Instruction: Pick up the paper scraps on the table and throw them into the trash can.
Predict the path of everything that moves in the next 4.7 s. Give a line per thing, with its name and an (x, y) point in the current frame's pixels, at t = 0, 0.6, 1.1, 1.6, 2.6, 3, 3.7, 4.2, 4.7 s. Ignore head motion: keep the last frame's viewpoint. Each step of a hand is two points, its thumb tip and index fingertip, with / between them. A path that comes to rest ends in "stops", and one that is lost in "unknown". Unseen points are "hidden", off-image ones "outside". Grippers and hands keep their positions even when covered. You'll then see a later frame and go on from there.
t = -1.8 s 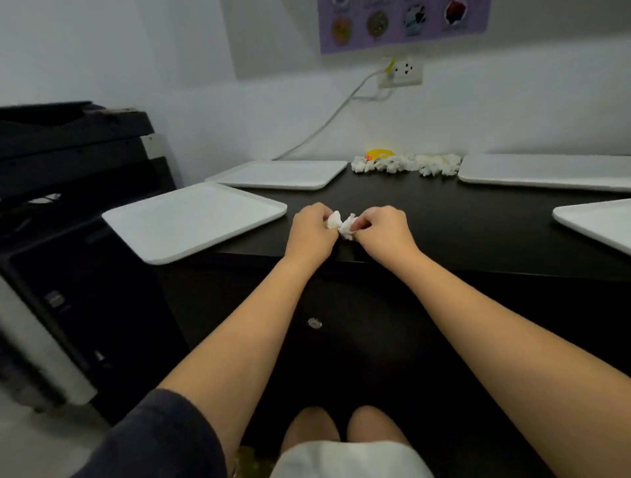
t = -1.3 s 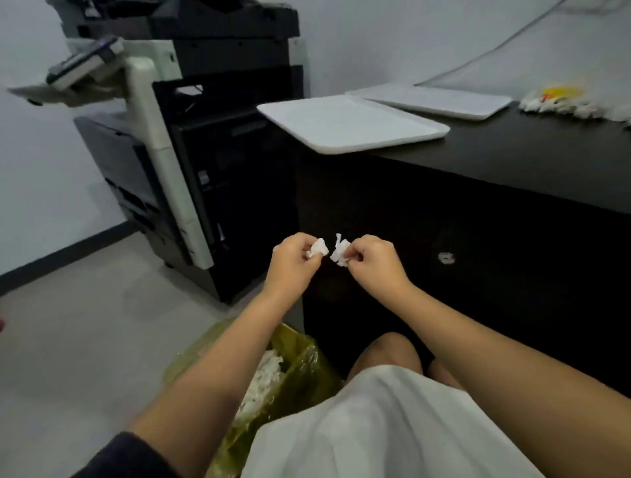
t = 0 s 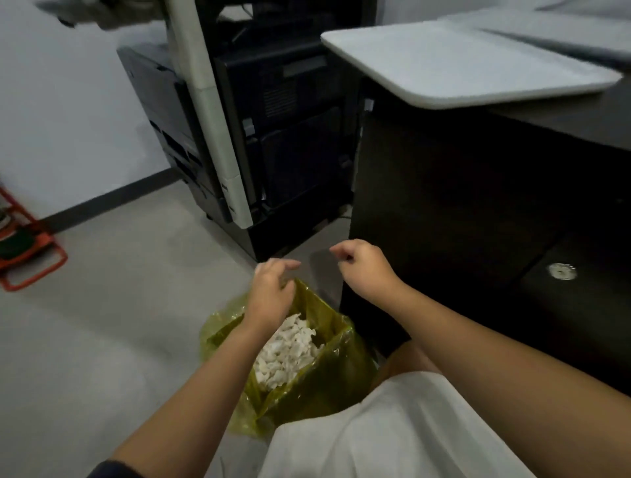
crumpled white paper scrap: hidden hidden hidden hidden outside outside (532, 170) (276, 296) hidden
crumpled white paper scrap: hidden hidden outside outside outside outside (557, 185) (333, 294) hidden
left hand: (290, 276)/(300, 261) (629, 116)/outside outside outside outside outside (546, 177)/(568, 161) (277, 297)/(275, 278) (261, 321)/(256, 299)
right hand: (343, 260)/(329, 244) outside outside outside outside outside (568, 175)/(550, 168) (327, 294)/(326, 287) (308, 308)/(307, 296)

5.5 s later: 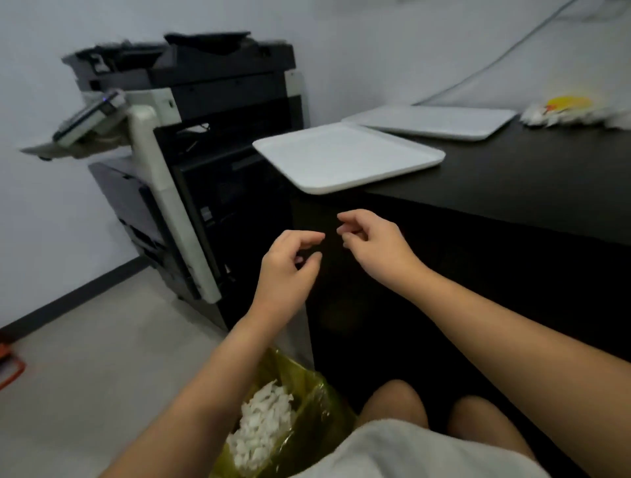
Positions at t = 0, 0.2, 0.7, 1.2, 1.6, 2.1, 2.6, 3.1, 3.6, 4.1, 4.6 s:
crumpled white paper scrap: (627, 121) (627, 121) (627, 121) (627, 121) outside (627, 137) (600, 153) (567, 179) (418, 204) (262, 323) hidden
crumpled white paper scrap: outside outside outside outside outside outside outside (624, 176) (445, 213) (276, 316) hidden
left hand: (320, 253)/(328, 234) (402, 185)/(418, 164) (577, 151)/(601, 140) (606, 131)/(617, 120) outside (615, 129)/(619, 131) (587, 150)/(600, 149) (539, 175)/(562, 180) (416, 208)/(427, 193) (253, 321)/(262, 319) (212, 414)/(224, 389)
right hand: (344, 232)/(335, 214) (442, 175)/(431, 153) outside outside outside outside outside (628, 182)/(622, 146) (457, 216)/(429, 201) (275, 316)/(267, 315) (264, 361)/(262, 348)

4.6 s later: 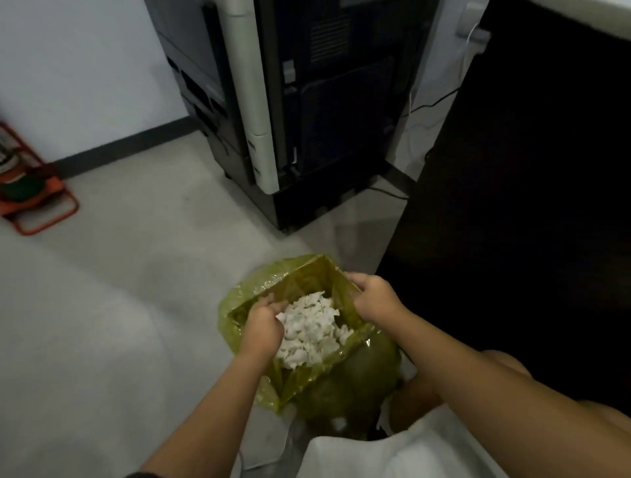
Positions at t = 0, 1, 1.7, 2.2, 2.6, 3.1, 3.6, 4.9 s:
crumpled white paper scrap: outside outside outside outside outside outside outside (286, 310)
crumpled white paper scrap: outside outside outside outside outside outside outside (359, 311)
left hand: (271, 325)/(284, 301) (441, 192)/(492, 148) outside outside outside outside outside (288, 311)/(282, 295)
right hand: (343, 292)/(340, 273) (629, 155)/(594, 105) outside outside outside outside outside (362, 300)/(361, 301)

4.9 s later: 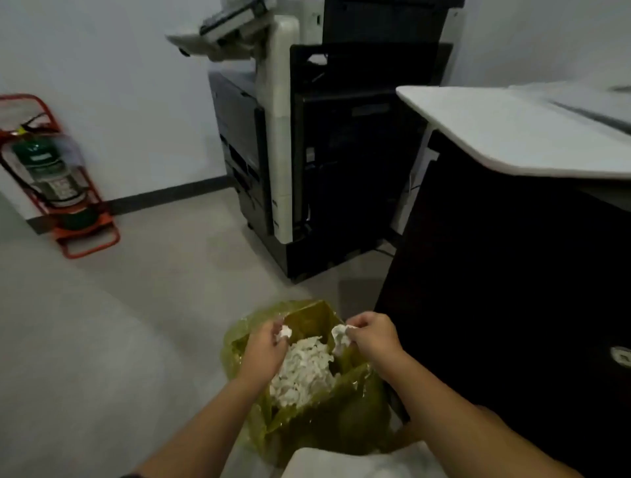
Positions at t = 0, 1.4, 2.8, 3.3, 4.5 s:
crumpled white paper scrap: outside outside outside outside (495, 264)
crumpled white paper scrap: outside outside outside outside (490, 290)
left hand: (286, 334)/(283, 321) outside outside outside (485, 274)/(489, 267)
right hand: (345, 328)/(344, 328) outside outside outside (512, 295)/(484, 281)

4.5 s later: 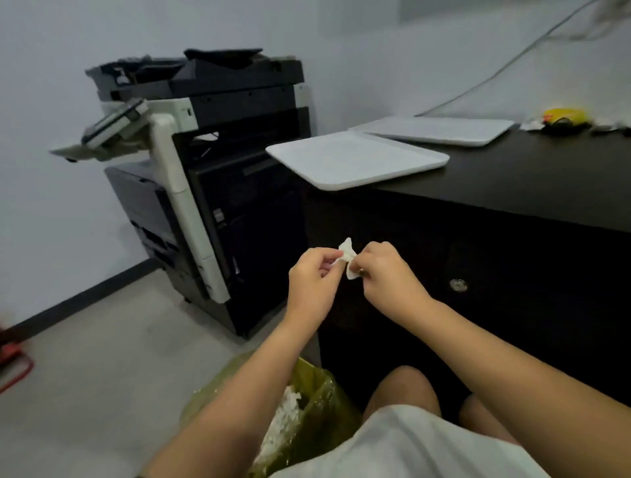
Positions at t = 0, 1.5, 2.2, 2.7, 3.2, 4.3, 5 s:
flattened white paper cup: outside outside outside outside outside (590, 121) (337, 240)
crumpled white paper scrap: outside outside outside outside hidden (628, 141) (375, 240)
left hand: (344, 260)/(345, 254) (319, 292)/(321, 277) (565, 157)/(579, 150) outside outside (611, 146)/(618, 119) (346, 250)/(353, 233)
right hand: (367, 268)/(349, 265) (326, 263)/(317, 252) outside outside outside outside/(630, 131) (371, 248)/(366, 231)

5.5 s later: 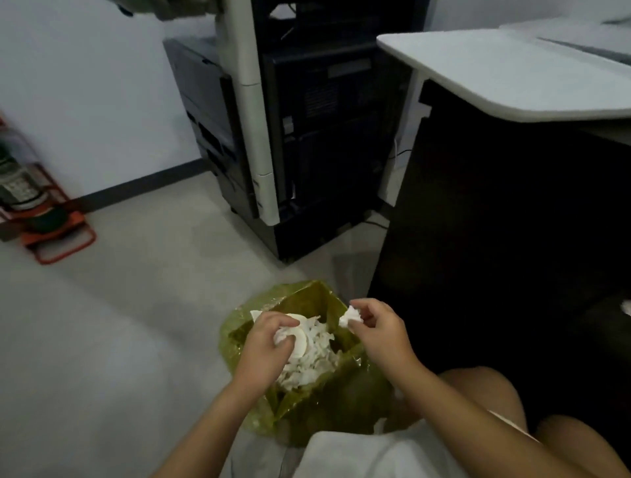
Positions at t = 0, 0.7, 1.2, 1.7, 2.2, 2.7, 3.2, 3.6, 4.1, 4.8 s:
flattened white paper cup: (283, 332) (292, 359) stops
crumpled white paper scrap: outside outside outside outside outside outside outside outside outside (327, 289)
crumpled white paper scrap: outside outside outside outside outside outside outside outside outside (375, 295)
left hand: (291, 338)/(302, 327) (300, 310)/(307, 297) (546, 213)/(581, 191) outside outside outside outside outside outside (326, 292)/(332, 282)
right hand: (350, 319)/(348, 302) (362, 303)/(361, 277) (562, 197)/(539, 162) outside outside outside outside outside outside (379, 299)/(368, 291)

